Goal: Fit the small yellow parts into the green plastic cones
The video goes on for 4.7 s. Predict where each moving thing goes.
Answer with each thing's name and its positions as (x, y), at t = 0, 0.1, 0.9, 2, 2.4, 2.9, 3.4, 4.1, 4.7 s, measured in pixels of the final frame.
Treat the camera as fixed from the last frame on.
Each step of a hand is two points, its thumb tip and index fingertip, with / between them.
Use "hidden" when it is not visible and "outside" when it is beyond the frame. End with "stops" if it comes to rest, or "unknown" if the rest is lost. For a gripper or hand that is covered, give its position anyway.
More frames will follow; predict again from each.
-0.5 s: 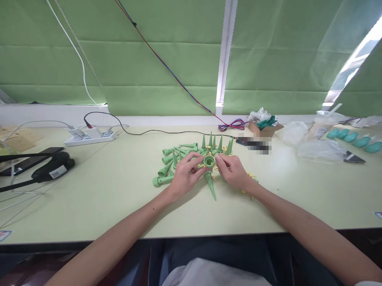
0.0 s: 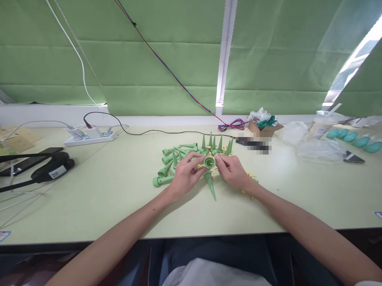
left hand: (208, 167)/(210, 163) (206, 165)/(210, 160) (208, 159)/(204, 179) (212, 169)/(204, 172) (210, 169)/(205, 172) (206, 161)/(204, 163) (209, 162)/(204, 176) (211, 166)/(204, 172) (212, 168)/(202, 171)

